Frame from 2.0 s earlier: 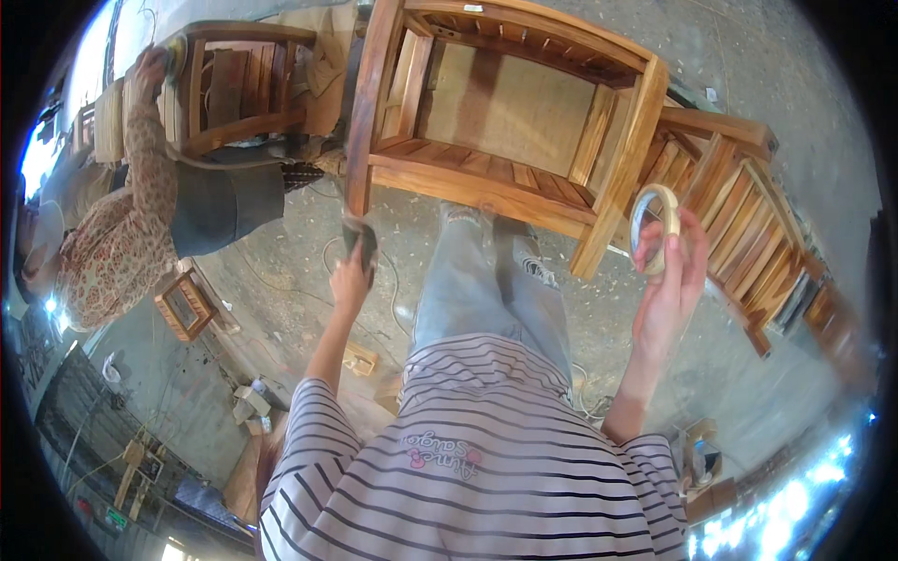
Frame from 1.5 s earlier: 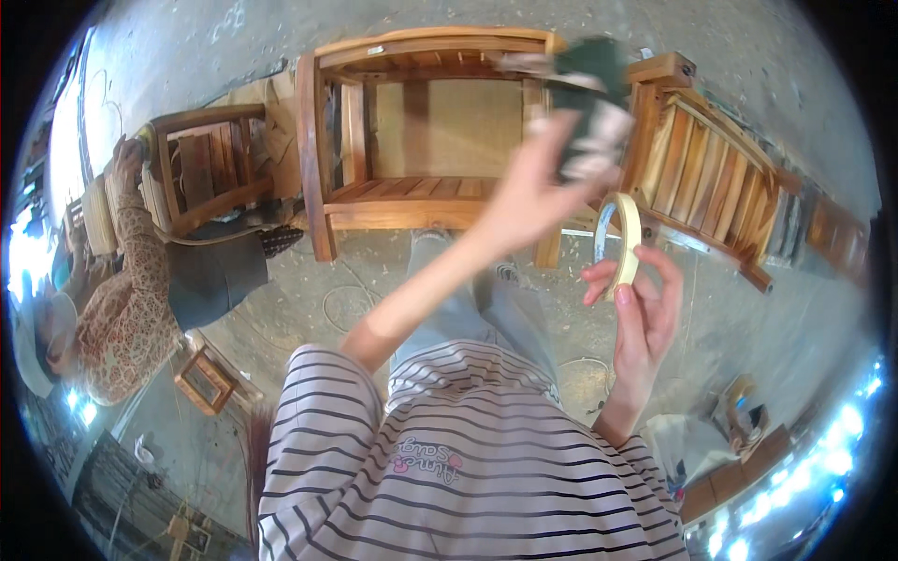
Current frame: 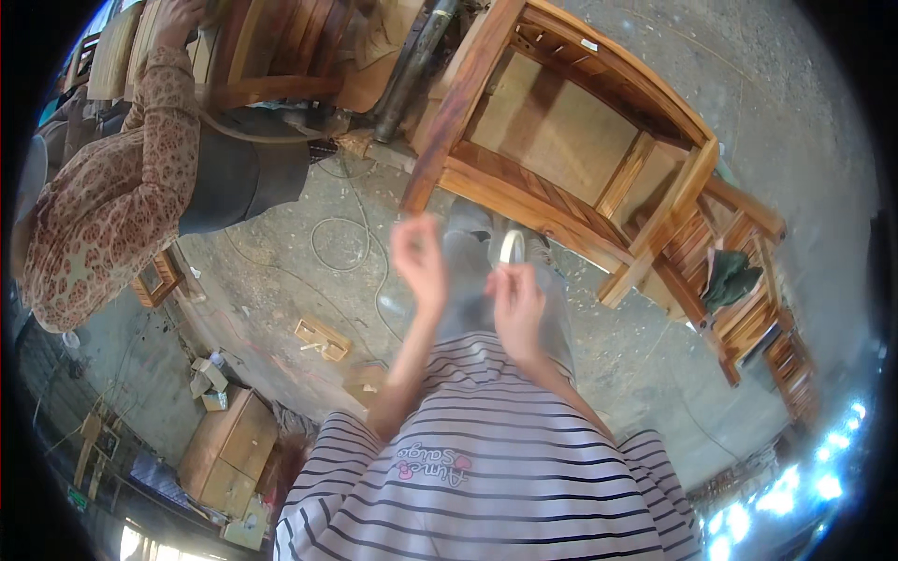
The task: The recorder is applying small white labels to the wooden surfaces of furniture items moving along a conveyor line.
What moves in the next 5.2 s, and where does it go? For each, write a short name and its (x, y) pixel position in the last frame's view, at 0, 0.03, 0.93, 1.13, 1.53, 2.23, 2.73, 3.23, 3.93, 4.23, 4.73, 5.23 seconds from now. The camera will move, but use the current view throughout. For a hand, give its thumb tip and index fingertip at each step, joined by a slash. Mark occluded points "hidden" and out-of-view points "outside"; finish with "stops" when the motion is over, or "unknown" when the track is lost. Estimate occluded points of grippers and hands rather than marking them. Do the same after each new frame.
slatted wooden side table: (561, 140) (561, 140) (561, 140) (561, 140) (561, 140) (561, 140) (561, 140) (561, 140) (569, 136) (554, 116) (595, 156) (583, 195)
roll of masking tape: (512, 252) (508, 256) (495, 244) (518, 256) (545, 296) (575, 309) (580, 323) (607, 240) (542, 158) (502, 116) (630, 184) (660, 244)
small white tape piece: (432, 219) (411, 206) (424, 196) (424, 196) (424, 196) (424, 196) (424, 196) (424, 196) (424, 196) hidden hidden hidden
left hand: (451, 230)/(446, 229) (434, 219)/(429, 219) (419, 189)/(418, 154) (494, 250)/(505, 216) (536, 301)/(538, 295) (557, 289)/(553, 286) (532, 216)/(513, 203) (539, 221)/(527, 221) (346, 197)/(356, 200) (314, 192)/(328, 187) (354, 268)/(365, 262) (427, 303)/(421, 305)
right hand: (498, 271)/(497, 271) (495, 273)/(495, 273) (497, 259)/(517, 217) (509, 275)/(535, 232) (538, 306)/(545, 287) (569, 321)/(568, 320) (575, 332)/(573, 330) (595, 247)/(604, 236) (445, 81)/(467, 96) (576, 107)/(575, 135) (709, 212)/(669, 184) (685, 228)/(659, 215)

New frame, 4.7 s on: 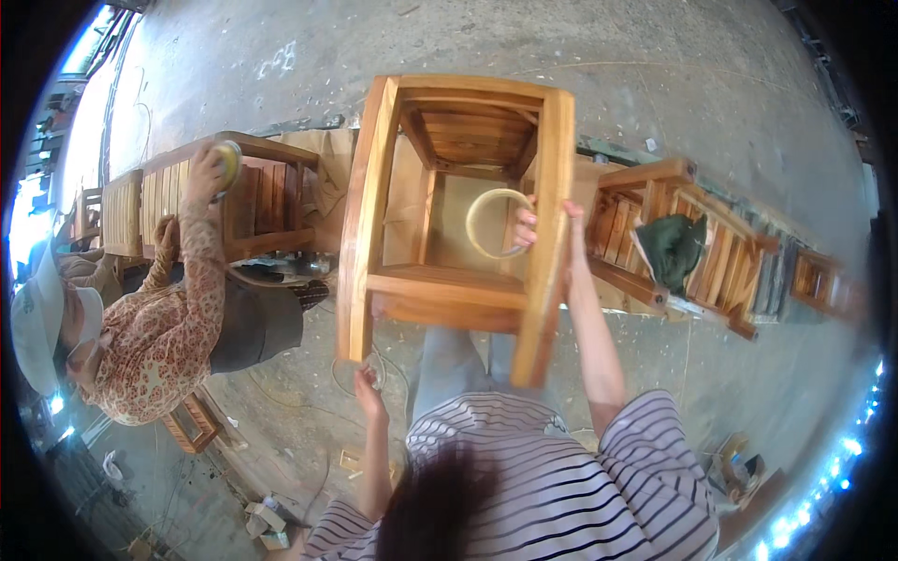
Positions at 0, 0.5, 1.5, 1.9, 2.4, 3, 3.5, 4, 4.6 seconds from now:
slatted wooden side table: (460, 217) (471, 248) stops
roll of masking tape: (501, 223) (578, 256) (560, 389) (508, 367) (476, 336) (506, 370) (571, 399) (456, 396) (451, 387)
small white tape piece: hidden hidden hidden hidden (470, 354) (399, 209) (390, 216) (379, 225) (379, 225)
left hand: (355, 372)/(366, 368) (425, 389)/(425, 395) (559, 414)/(558, 404) (499, 397)/(493, 392) (452, 345)/(444, 345) (398, 216)/(357, 184) (431, 155)/(417, 114) (462, 412)/(468, 388) (444, 407)/(445, 399)
right hand: (574, 204)/(536, 205) (588, 230)/(566, 234) (565, 412)/(564, 388) (513, 388)/(514, 387) (482, 363)/(483, 359) (511, 381)/(511, 374) (577, 414)/(589, 400) (464, 410)/(468, 381) (449, 419)/(451, 389)

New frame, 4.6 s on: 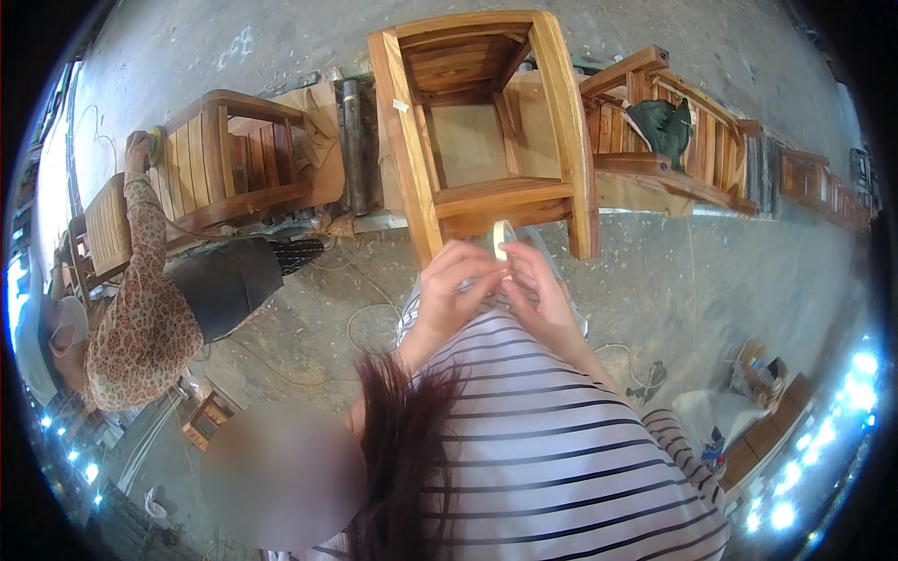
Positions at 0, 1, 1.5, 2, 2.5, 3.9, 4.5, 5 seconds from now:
slatted wooden side table: (484, 133) (484, 133) (484, 133) (484, 133) (461, 127) (481, 154) (474, 171) (475, 167)
roll of masking tape: (502, 244) (514, 152) (531, 140) (509, 138) hidden (565, 164) (589, 216) (601, 247)
small white tape piece: (400, 105) (400, 105) (414, 90) (393, 104) (393, 104) hidden hidden hidden
left hand: (497, 275)/(498, 260) (405, 101)/(329, 88) (420, 100)/(354, 82) (375, 106)/(323, 93) (371, 181)/(367, 166) (326, 146)/(330, 157) (333, 132)/(325, 141) (467, 72)/(462, 71)
right hand: (507, 282)/(503, 246) (518, 153)/(520, 146) (542, 133)/(542, 127) (497, 129)/(505, 117) (392, 147)/(418, 126) (618, 131)/(581, 144) (591, 169)/(572, 176) (602, 237)/(600, 234)

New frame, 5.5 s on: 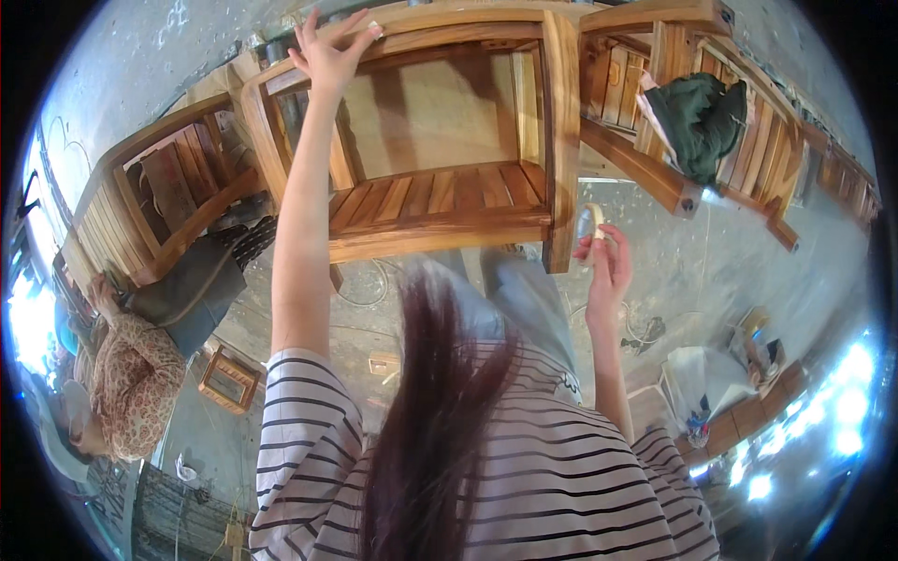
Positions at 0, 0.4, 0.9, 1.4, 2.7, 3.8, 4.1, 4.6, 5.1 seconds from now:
roll of masking tape: (589, 233) (531, 276) (479, 334) (476, 329) (597, 312) (450, 326) (433, 329) (493, 296) (586, 288)
small white tape piece: hidden hidden hidden (458, 335) (524, 217) (527, 233) stops
small white tape piece: hidden hidden hidden hidden hidden hidden hidden (484, 278) (541, 209)
left hand: (374, 30)/(321, 3) (493, 162)/(488, 133) (473, 322)/(473, 312) (467, 326)/(465, 324) (519, 215)/(497, 221) (437, 324)/(433, 321) (415, 319)/(409, 318) (479, 278)/(475, 278) (541, 209)/(537, 202)
right hand: (600, 242)/(600, 227) (536, 283)/(535, 269) (476, 329)/(475, 299) (477, 327)/(476, 324) (599, 319)/(598, 304) (448, 324)/(449, 322) (429, 320)/(430, 315) (492, 290)/(493, 287) (589, 289)/(588, 285)

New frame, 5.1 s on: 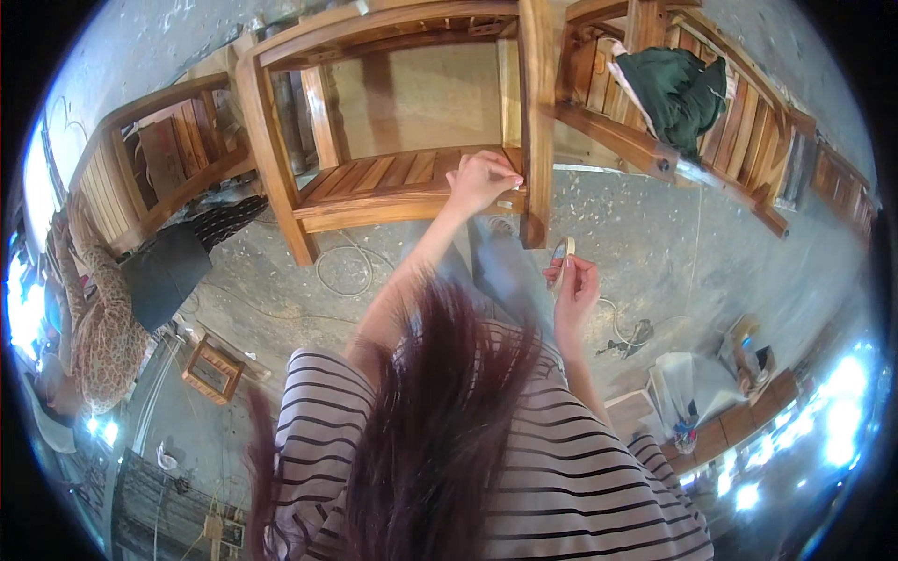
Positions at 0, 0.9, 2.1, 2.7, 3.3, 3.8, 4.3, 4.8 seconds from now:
slatted wooden side table: (407, 119) (407, 119) (339, 24) (389, 69) (373, 48) stops
roll of masking tape: (564, 264) hidden outside (575, 40) (541, 167) (561, 170) (581, 214) (602, 208)
small white tape piece: hidden hidden hidden hidden hidden hidden (361, 28) (430, 4)
left hand: (520, 183)/(515, 178) (517, 191)/(514, 184) (157, 64)/(187, 55) (221, 164)/(227, 150) (506, 222)/(508, 156) (547, 230)/(548, 219) (387, 39)/(389, 43) (431, 7)/outside
right hand: (567, 264)/(566, 260) (563, 130)/(571, 135) outside (626, 114)/(621, 108) (544, 219)/(559, 170) (559, 222)/(565, 199) (567, 249)/(570, 241) (605, 235)/(605, 217)

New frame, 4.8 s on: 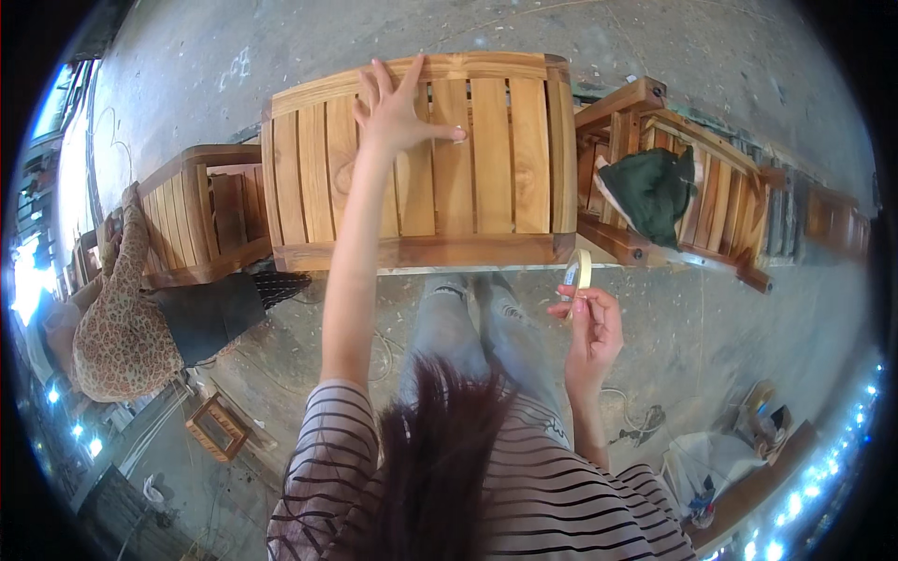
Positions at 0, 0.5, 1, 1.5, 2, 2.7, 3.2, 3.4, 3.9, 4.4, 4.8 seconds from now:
roll of masking tape: (578, 282) (594, 291) (582, 302) (448, 279) (441, 290) (445, 247) (431, 244) (428, 241) (428, 234) (440, 268) (492, 269)
small white tape piece: hidden hidden hidden (444, 308) (322, 189) (334, 158) (343, 139) (343, 139) (343, 139) hidden hidden
small white tape piece: hidden hidden hidden hidden hidden hidden hidden hidden (411, 253) (358, 123) (381, 137)
left hand: (460, 134)/(419, 59) (512, 95)/(499, 52) (579, 347)/(592, 322) (443, 323)/(438, 317) (304, 197)/(303, 193) (380, 82)/(360, 45) (413, 279)/(416, 247) (410, 277)/(409, 262) (407, 256)/(404, 245) (347, 125)/(346, 118) (375, 141)/(374, 133)
right hand: (581, 302)/(580, 289) (620, 305)/(632, 265) (580, 351)/(612, 282) (459, 316)/(460, 311) (444, 312)/(444, 307) (451, 275)/(454, 255) (428, 280)/(465, 236) (425, 282)/(446, 241) (425, 272)/(426, 264) (441, 297)/(442, 288) (496, 290)/(498, 283)

